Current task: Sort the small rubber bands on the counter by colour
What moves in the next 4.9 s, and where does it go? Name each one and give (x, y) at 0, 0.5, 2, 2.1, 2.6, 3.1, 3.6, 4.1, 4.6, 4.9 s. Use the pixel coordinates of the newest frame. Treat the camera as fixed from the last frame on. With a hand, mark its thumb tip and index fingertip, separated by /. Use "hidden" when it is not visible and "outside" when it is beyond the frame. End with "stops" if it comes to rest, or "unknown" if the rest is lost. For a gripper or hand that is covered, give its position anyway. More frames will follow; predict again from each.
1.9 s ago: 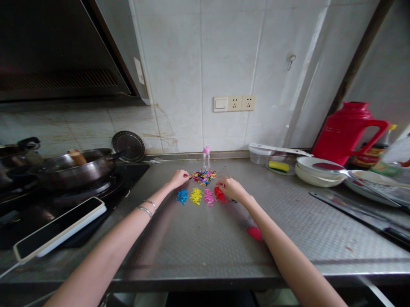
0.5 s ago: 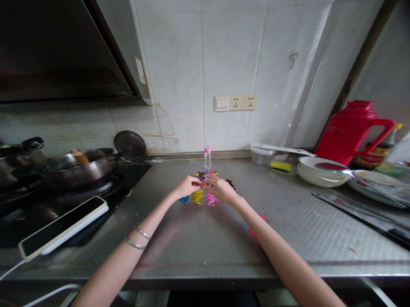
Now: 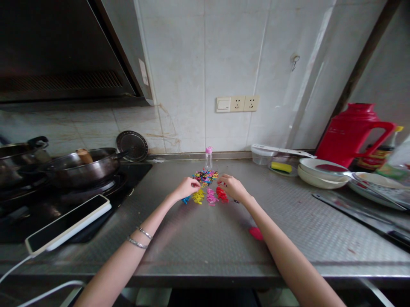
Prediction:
black rubber band: hidden hidden (211, 180) (211, 180) (217, 177) (222, 178) (232, 182) hidden hidden hidden
blue rubber band: hidden hidden hidden hidden hidden (220, 181) (220, 181) (221, 181) (220, 180) (205, 179)
left hand: (200, 188)/(201, 189) (196, 189)/(198, 189) (173, 178)/(173, 180) (173, 178)/(173, 180) (173, 179)/(174, 180) (174, 179)/(174, 180) (185, 176)/(186, 177) (219, 182)/(220, 180) (219, 179)/(220, 180) (205, 178)/(206, 179)
right hand: (220, 185)/(217, 184) (226, 187)/(219, 186) (214, 182)/(212, 182) (213, 182)/(212, 182) (218, 179)/(217, 180) (226, 179)/(225, 180) (236, 182)/(235, 183) stops

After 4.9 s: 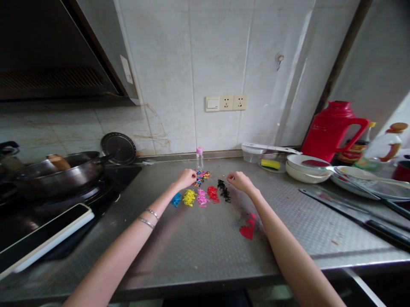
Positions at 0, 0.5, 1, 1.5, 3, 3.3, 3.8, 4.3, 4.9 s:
blue rubber band: (196, 181) (178, 190) hidden hidden hidden hidden hidden hidden hidden
black rubber band: hidden hidden hidden (205, 177) (205, 176) (208, 177) (220, 181) hidden hidden
left hand: (196, 179)/(197, 181) (177, 188)/(178, 190) (171, 186)/(173, 189) (172, 186)/(173, 188) (171, 187)/(173, 188) (171, 187)/(173, 188) (171, 187)/(173, 188) (190, 183)/(192, 184) (205, 181)/(206, 182)
right hand: (229, 179)/(228, 181) (227, 180)/(227, 182) (220, 181)/(219, 182) (204, 181)/(205, 180) (207, 179)/(207, 179) (208, 178)/(209, 179) (222, 181)/(221, 182) (226, 179)/(225, 179) (226, 179)/(224, 180)

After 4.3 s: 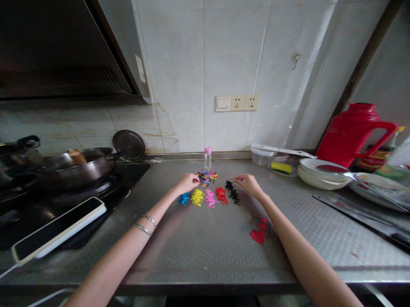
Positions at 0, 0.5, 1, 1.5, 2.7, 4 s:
left hand: (198, 183)/(200, 183) (212, 181)/(213, 182) (225, 184)/(229, 183) (186, 171)/(186, 176) (176, 173)/(177, 177) (175, 172)/(176, 176)
right hand: (234, 180)/(234, 180) (235, 180)/(233, 180) (236, 179)/(235, 180) (233, 179)/(232, 180) (204, 184)/(202, 186) (205, 176)/(205, 177)

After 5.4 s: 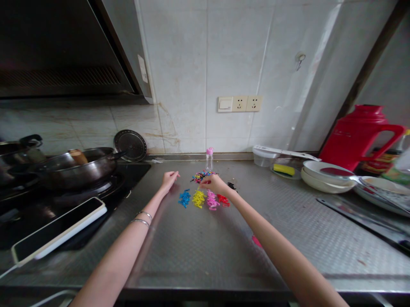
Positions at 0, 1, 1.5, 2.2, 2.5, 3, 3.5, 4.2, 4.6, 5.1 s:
red rubber band: hidden (201, 185) (202, 184) (220, 193) hidden hidden hidden hidden hidden hidden
left hand: (178, 172)/(180, 177) (200, 187)/(202, 187) (202, 185)/(204, 187) (220, 195)/(220, 194) (212, 185)/(213, 186) (202, 186)/(201, 187) (202, 187)/(203, 187) (204, 186)/(204, 187) (200, 183)/(201, 184) (197, 189)/(198, 189)
right hand: (201, 186)/(200, 187) (220, 181)/(220, 185) (221, 180)/(221, 184) (223, 177)/(222, 180) (223, 178)/(223, 180) (223, 178)/(223, 181) (223, 180)/(223, 182) stops

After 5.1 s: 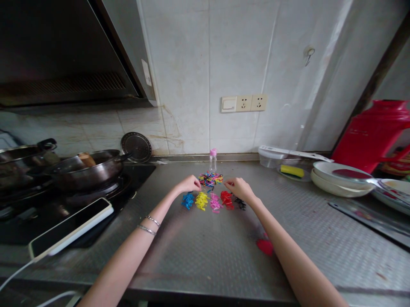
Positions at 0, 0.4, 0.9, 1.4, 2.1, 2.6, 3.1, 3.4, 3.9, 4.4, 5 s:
left hand: (200, 190)/(201, 191) (193, 187)/(194, 187) (188, 181)/(187, 182) (188, 181)/(187, 182) (194, 182)/(193, 181) (194, 182)/(194, 183) (194, 182)/(195, 181) (194, 183)/(195, 184) (213, 173)/(213, 173) (216, 180)/(215, 180) (214, 188)/(213, 188)
right hand: (226, 184)/(226, 187) (220, 185)/(215, 185) (210, 187)/(201, 186) (206, 184)/(198, 183) (211, 171)/(204, 168) (234, 161)/(228, 158) (232, 165)/(227, 164) (233, 166)/(227, 164) (220, 173)/(216, 171) (231, 175)/(228, 177) (236, 179)/(235, 179)

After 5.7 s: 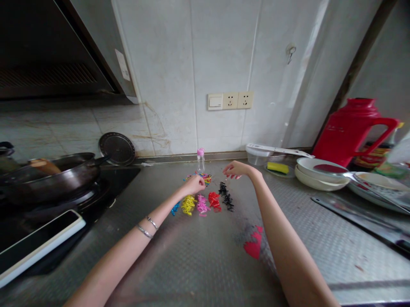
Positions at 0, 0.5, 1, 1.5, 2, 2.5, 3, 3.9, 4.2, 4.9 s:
black rubber band: (205, 185) (221, 182) hidden hidden hidden hidden hidden hidden hidden hidden
left hand: (204, 186)/(205, 188) (220, 181)/(220, 178) (180, 176)/(183, 176) (180, 179)/(183, 178) (190, 186)/(191, 185) (188, 184)/(190, 184) (186, 184)/(188, 185) (193, 185)/(196, 182) (197, 186)/(199, 184) (198, 185)/(197, 187)
right hand: (225, 175)/(223, 175) (226, 176)/(224, 175) (220, 176)/(215, 175) (202, 187)/(197, 188) (199, 188)/(196, 189) (202, 182)/(199, 183) (205, 184)/(202, 185) (202, 183)/(200, 184) stops

